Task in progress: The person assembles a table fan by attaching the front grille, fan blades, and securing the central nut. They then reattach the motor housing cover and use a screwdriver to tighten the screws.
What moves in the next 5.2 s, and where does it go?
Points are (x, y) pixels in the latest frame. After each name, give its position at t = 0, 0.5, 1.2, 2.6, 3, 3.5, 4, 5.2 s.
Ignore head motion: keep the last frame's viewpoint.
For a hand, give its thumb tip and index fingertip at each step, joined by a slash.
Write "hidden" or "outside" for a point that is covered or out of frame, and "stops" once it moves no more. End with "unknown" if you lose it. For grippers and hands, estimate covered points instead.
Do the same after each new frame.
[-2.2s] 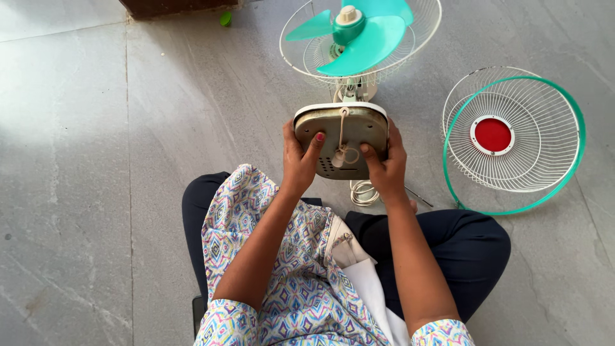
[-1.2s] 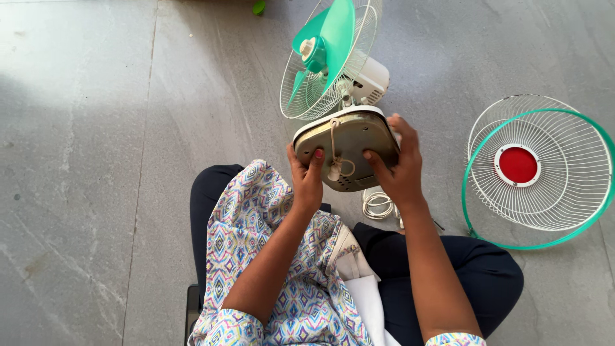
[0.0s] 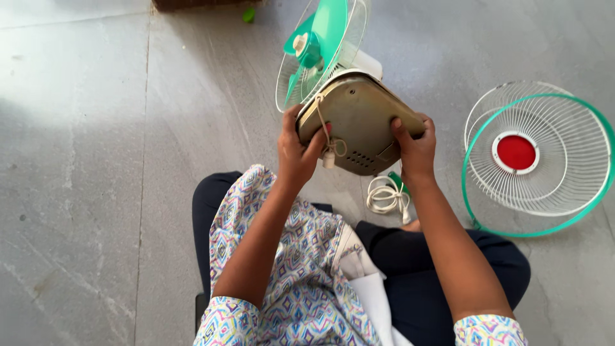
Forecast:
table fan with teal blades and metal base plate: (354, 108) (361, 93) (371, 95) (375, 104) (369, 105) (369, 103) (369, 105) (366, 114)
left hand: (324, 128)/(305, 106) (350, 76)/(338, 48) (342, 52)/(322, 34) (357, 46)/(356, 11) (349, 63)/(347, 16) (343, 55)/(338, 22) (340, 59)/(335, 25) (340, 80)/(353, 31)
right hand: (397, 123)/(408, 115) (395, 130)/(424, 109) (397, 136)/(417, 118) (360, 194)/(452, 135) (357, 192)/(451, 132) (363, 198)/(453, 125) (365, 197)/(449, 124) (365, 199)/(450, 131)

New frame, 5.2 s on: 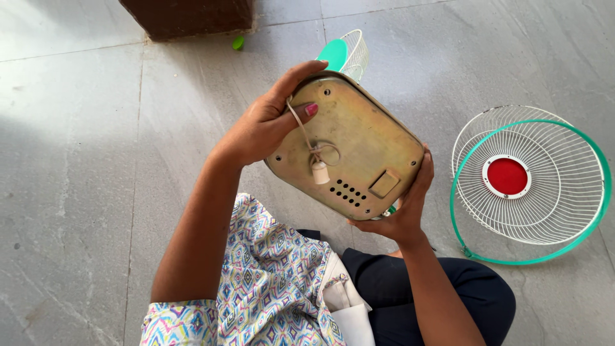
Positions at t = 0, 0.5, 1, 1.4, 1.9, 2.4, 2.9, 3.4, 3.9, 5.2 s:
table fan with teal blades and metal base plate: (344, 141) (345, 141) (345, 140) (347, 137) (348, 136) (346, 133) (346, 130) (353, 137) (348, 130) (314, 136)
left hand: (315, 110)/(326, 64) (316, 114)/(325, 76) (319, 111)/(322, 75) (320, 109)/(320, 72) (325, 106)/(324, 69) (319, 102)/(317, 65) (311, 90)/(301, 92) (322, 97)/(319, 91) (321, 100)/(321, 62) (309, 114)/(307, 73)
right hand: (349, 224)/(428, 157) (351, 224)/(424, 151) (353, 222)/(425, 148) (355, 220)/(425, 146) (355, 219)/(428, 143) (373, 219)/(434, 140) (419, 184)/(420, 180) (329, 190)/(329, 176) (332, 189)/(330, 178) (321, 105)/(326, 92)

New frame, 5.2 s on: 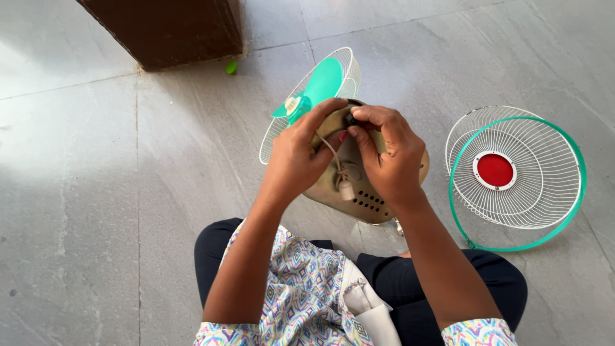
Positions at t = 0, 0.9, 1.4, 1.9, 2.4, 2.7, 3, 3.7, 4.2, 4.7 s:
table fan with teal blades and metal base plate: (351, 154) (346, 155) (356, 151) (365, 142) (364, 147) (359, 148) (352, 146) (336, 128) (340, 127) (344, 130)
green-handled screwdriver: (416, 218) (416, 218) (416, 218) (416, 218) (408, 216) (420, 205) (441, 186) (427, 80) (405, 79) (411, 68)
black rubber foot with screw: (352, 118) (350, 120) (348, 120) (342, 107) (345, 111) (346, 114) (344, 114) (336, 105) (342, 108) (344, 110)
left hand: (344, 135)/(341, 99) (342, 140)/(344, 100) (341, 139)/(348, 111) (332, 124)/(340, 101) (339, 127)/(345, 102) (342, 130)/(348, 103) (341, 132)/(346, 106) (334, 123)/(338, 95) (340, 126)/(344, 96) (339, 127)/(343, 99)
right hand: (353, 125)/(360, 114) (339, 121)/(364, 125) (384, 141)/(390, 124) (412, 195)/(414, 186) (382, 195)/(382, 188) (375, 214)/(371, 195) (435, 166)/(444, 158) (461, 177)/(515, 153) (422, 178)/(477, 168) (432, 137)/(480, 169)

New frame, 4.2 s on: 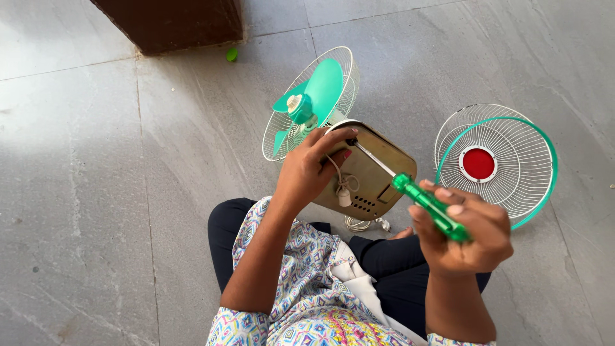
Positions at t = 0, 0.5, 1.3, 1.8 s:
green-handled screwdriver: (408, 188) (418, 188) hidden (349, 343)
left hand: (349, 154)/(354, 132) (349, 154)/(353, 133) (353, 145)/(356, 128) (359, 146)/(363, 129)
right hand: (414, 211)/(454, 208) (423, 181)/(456, 206) (426, 207)/(417, 181) (424, 180)/(452, 177)

